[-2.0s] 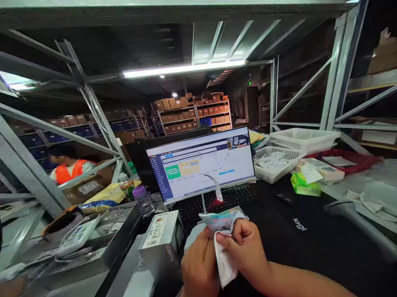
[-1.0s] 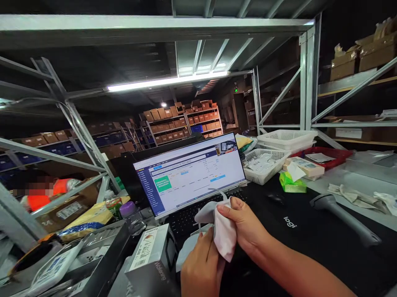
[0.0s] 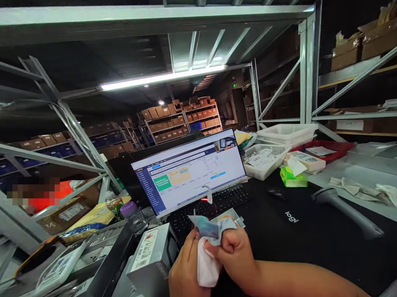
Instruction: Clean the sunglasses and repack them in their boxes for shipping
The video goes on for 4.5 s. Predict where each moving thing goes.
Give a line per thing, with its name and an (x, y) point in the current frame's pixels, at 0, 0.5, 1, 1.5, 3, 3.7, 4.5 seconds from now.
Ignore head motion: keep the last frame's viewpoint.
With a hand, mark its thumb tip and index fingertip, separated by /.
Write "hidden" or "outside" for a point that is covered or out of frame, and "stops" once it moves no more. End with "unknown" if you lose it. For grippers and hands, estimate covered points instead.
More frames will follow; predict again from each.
red mirrored sunglasses: (212, 226) (220, 202) (205, 237) (210, 246) (203, 242) (203, 236) (211, 230)
white cleaning cloth: (210, 260) (226, 226) (219, 268) (229, 286) hidden (239, 193) (239, 193)
left hand: (206, 252)/(204, 235) (203, 242)/(197, 223) (195, 251)/(205, 241) (200, 256)/(209, 246) (183, 242)/(187, 232) (195, 246)/(174, 214) (181, 241)/(189, 248)
right hand: (206, 239)/(235, 251) (221, 211)/(246, 219) (204, 260)/(232, 254) (213, 266)/(238, 255) (234, 210)/(220, 201) (226, 210)/(217, 213) (230, 199)/(223, 199)

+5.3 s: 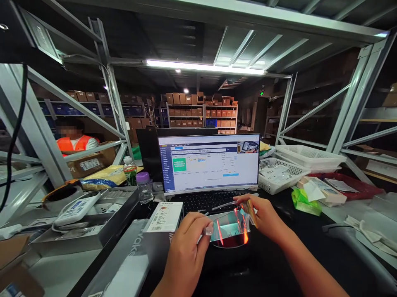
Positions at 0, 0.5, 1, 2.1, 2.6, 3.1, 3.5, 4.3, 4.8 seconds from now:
red mirrored sunglasses: (228, 229) (228, 227) (225, 223) (237, 222) (255, 191) (273, 178) (267, 233) (302, 280) (305, 287)
translucent white protective sleeve: (214, 227) (214, 227) (214, 227) (214, 227) (220, 227) (247, 260) (240, 246) (237, 241) (230, 245)
left hand: (206, 224)/(215, 228) (209, 230)/(219, 234) (205, 211)/(201, 208) (209, 217)/(207, 208) (198, 240)/(208, 237) (220, 260)/(225, 256) (226, 279)/(230, 257) (256, 271)/(251, 276) (243, 260)/(245, 274)
right hand: (241, 208)/(236, 205) (237, 213)/(234, 214) (249, 210)/(240, 210) (263, 214)/(252, 206) (273, 191)/(266, 187) (285, 183)/(285, 180) (289, 240)/(281, 233) (338, 296)/(327, 283) outside/(327, 295)

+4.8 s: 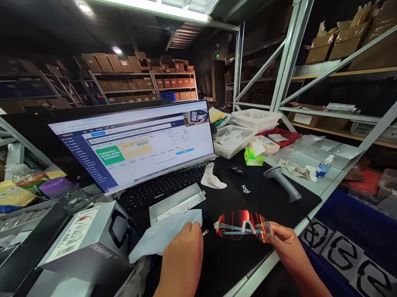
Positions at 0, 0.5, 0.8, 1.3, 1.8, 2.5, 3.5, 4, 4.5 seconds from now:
red mirrored sunglasses: (244, 228) (231, 233) (220, 236) (207, 257) (194, 255) (165, 239) (172, 250) (168, 246) (171, 255)
translucent white protective sleeve: (164, 233) (169, 237) (167, 239) (155, 239) (137, 249) (164, 239) (173, 251) (168, 247) (169, 258)
left hand: (193, 232)/(196, 242) (197, 247)/(191, 250) (184, 242)/(180, 236) (183, 251)/(186, 246) (174, 246)/(176, 238) (181, 259)/(190, 256) (136, 270)/(153, 239) (150, 264)/(149, 247) outside/(170, 243)
right hand: (265, 233)/(258, 226) (250, 241)/(244, 233) (242, 246)/(235, 240) (227, 253)/(217, 251) (207, 255)/(198, 260) (196, 243)/(185, 247) (190, 238)/(187, 233) (179, 217)/(176, 216) (172, 204)/(170, 204)

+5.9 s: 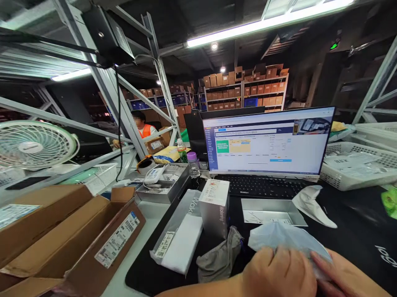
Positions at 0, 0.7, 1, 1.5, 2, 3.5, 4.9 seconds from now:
red mirrored sunglasses: (288, 246) (319, 229) (335, 227) (362, 250) outside (335, 294) (317, 271)
translucent white protective sleeve: (288, 243) (319, 229) (335, 227) (362, 250) outside (335, 294) (332, 285)
grey drawstring pouch: (219, 258) (239, 230) (254, 214) (277, 238) (270, 240) (339, 248) (293, 242)
left hand: (303, 270)/(304, 272) (237, 233)/(237, 247) (238, 226)/(248, 221) (271, 257)/(282, 255) (267, 274)/(281, 240) (285, 258)/(315, 230) (289, 278)/(279, 272)
right hand: (307, 252)/(308, 262) (335, 233)/(335, 241) (349, 239)/(359, 252) outside outside outside (332, 295)/(317, 258)

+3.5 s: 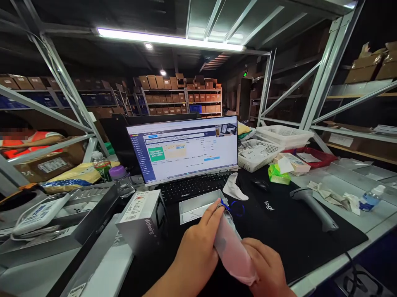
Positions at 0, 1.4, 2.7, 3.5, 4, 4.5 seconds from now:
red mirrored sunglasses: (233, 250) (231, 240) (209, 250) hidden hidden hidden
translucent white protective sleeve: (233, 250) (238, 245) (224, 264) (220, 243) (231, 238) (232, 229)
grey drawstring pouch: (225, 216) (209, 228) (189, 239) (189, 246) (200, 230) (204, 221)
left hand: (204, 243)/(223, 209) (211, 258)/(203, 258) (201, 258)/(201, 274) (211, 277)/(202, 289) unknown
right hand: (244, 259)/(237, 251) (238, 252)/(231, 230) (230, 292)/(206, 224) (222, 236)/(223, 237) (242, 190)/(242, 188) (258, 188)/(257, 187)

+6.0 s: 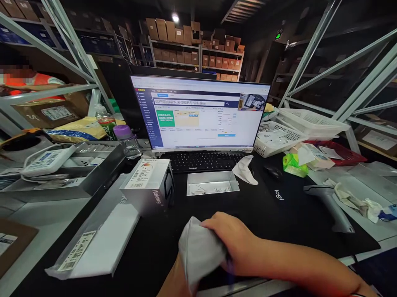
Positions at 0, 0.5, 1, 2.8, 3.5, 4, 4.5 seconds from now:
grey drawstring pouch: (200, 250) (204, 224) (202, 236) (222, 226) (228, 242) hidden hidden
black glasses case: hidden (198, 243) (202, 247) (222, 236) (227, 237) (225, 256) (220, 254)
right hand: (221, 251)/(207, 227) (217, 229)/(210, 213) (207, 253)/(209, 238) (243, 255)/(235, 233) (264, 254)/(256, 226) (230, 286)/(217, 218) (247, 269)/(226, 223)

